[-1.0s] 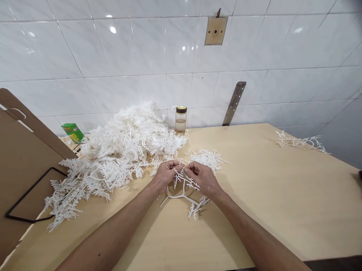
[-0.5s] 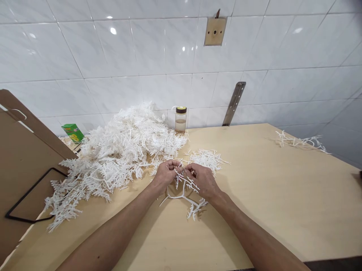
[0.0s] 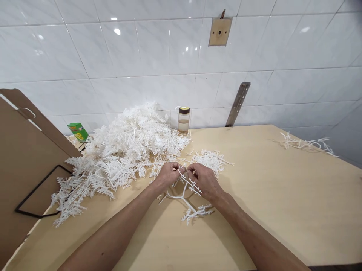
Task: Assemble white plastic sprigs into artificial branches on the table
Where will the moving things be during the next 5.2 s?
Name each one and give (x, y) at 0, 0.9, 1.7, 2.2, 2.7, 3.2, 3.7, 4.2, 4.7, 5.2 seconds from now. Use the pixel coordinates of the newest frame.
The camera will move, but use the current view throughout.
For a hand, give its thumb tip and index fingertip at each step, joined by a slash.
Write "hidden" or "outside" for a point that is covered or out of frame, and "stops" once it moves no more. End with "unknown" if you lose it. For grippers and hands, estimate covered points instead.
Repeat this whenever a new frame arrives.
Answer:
white plastic branch: (183, 196) (182, 198) (186, 194) (186, 197) (186, 198) (188, 192) (187, 193) (187, 194) (187, 187) (187, 190)
right hand: (189, 172)/(188, 174) (191, 174)/(191, 177) (189, 170)/(188, 173) (192, 171)/(190, 175) (192, 173)/(192, 177) (196, 168)/(192, 164) (186, 172)/(187, 175) (188, 177)/(189, 178) (202, 162)/(201, 163) (188, 172)/(188, 176)

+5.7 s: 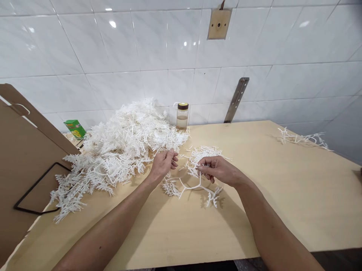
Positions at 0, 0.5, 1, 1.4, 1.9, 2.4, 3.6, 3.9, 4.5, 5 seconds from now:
white plastic branch: (199, 186) (201, 189) (202, 193) (196, 201) (187, 202) (192, 203) (193, 198) (192, 199) stops
left hand: (175, 148)/(178, 156) (175, 169)/(177, 168) (171, 180)/(165, 175) (181, 167)/(176, 165) (184, 160)/(178, 161) (188, 161)/(182, 162) (183, 163)/(181, 163) (182, 162)/(181, 165) (187, 163)/(182, 169) (189, 164)/(183, 169)
right hand: (199, 168)/(200, 173) (201, 172)/(201, 176) (202, 180)/(204, 180) (204, 208)/(193, 202) (194, 191)/(185, 195) (190, 167)/(188, 161) (190, 163)/(192, 166) (190, 163)/(192, 168) (189, 164)/(192, 170) (188, 166)/(190, 170)

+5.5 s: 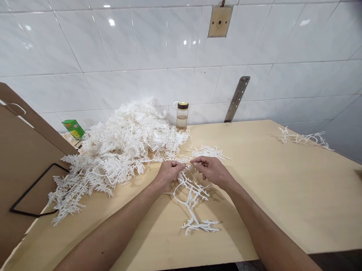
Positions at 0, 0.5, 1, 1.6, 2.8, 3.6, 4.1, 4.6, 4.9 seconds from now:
right hand: (193, 165)/(191, 165) (193, 164)/(191, 168) (199, 160)/(198, 160) (191, 163)/(191, 164) (200, 160)/(198, 163) (191, 163)/(188, 163) (191, 164)/(188, 165) (191, 165)/(190, 168) (200, 161)/(200, 162)

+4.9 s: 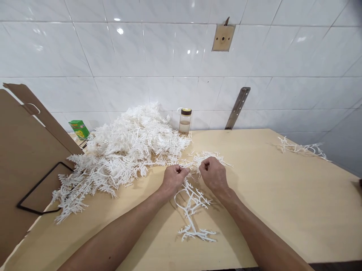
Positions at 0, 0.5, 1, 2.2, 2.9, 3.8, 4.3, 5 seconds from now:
white plastic branch: (189, 209) (190, 206) (190, 206) (187, 206) (186, 207) (187, 205) (187, 206) (180, 210)
left hand: (190, 168)/(186, 175) (190, 166)/(187, 172) (189, 168)/(186, 175) (188, 167)/(186, 174) (188, 169)/(186, 175) (189, 166)/(185, 174) (190, 166)/(185, 173) (196, 175)/(187, 182)
right hand: (202, 166)/(202, 167) (192, 168)/(191, 168) (191, 170)/(190, 173) (192, 167)/(191, 168) (192, 174)/(190, 176) (190, 171)/(189, 173) (202, 166)/(202, 169) (195, 165)/(191, 167)

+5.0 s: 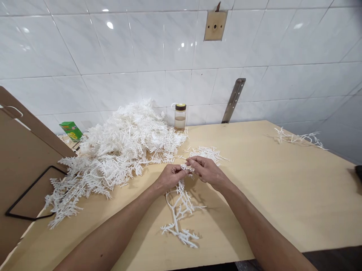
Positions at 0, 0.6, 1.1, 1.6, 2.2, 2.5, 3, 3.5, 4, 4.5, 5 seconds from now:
right hand: (190, 162)/(186, 164) (191, 165)/(191, 169) (190, 167)/(190, 169) (191, 167)/(191, 171) (191, 168)/(190, 171) (192, 166)/(190, 169) (192, 162)/(190, 165) (189, 169)/(188, 172) (193, 167)/(191, 170) (189, 166)/(187, 169) (188, 169)/(188, 173)

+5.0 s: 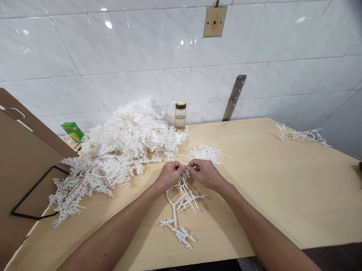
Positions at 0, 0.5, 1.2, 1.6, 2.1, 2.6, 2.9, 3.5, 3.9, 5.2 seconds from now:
right hand: (189, 168)/(189, 172) (196, 162)/(194, 165) (187, 168)/(188, 170) (188, 169)/(189, 172) (189, 171)/(190, 176) (198, 164)/(198, 166) (197, 160)/(194, 160) (189, 170)/(189, 175) (189, 166)/(190, 172) (188, 167)/(185, 168)

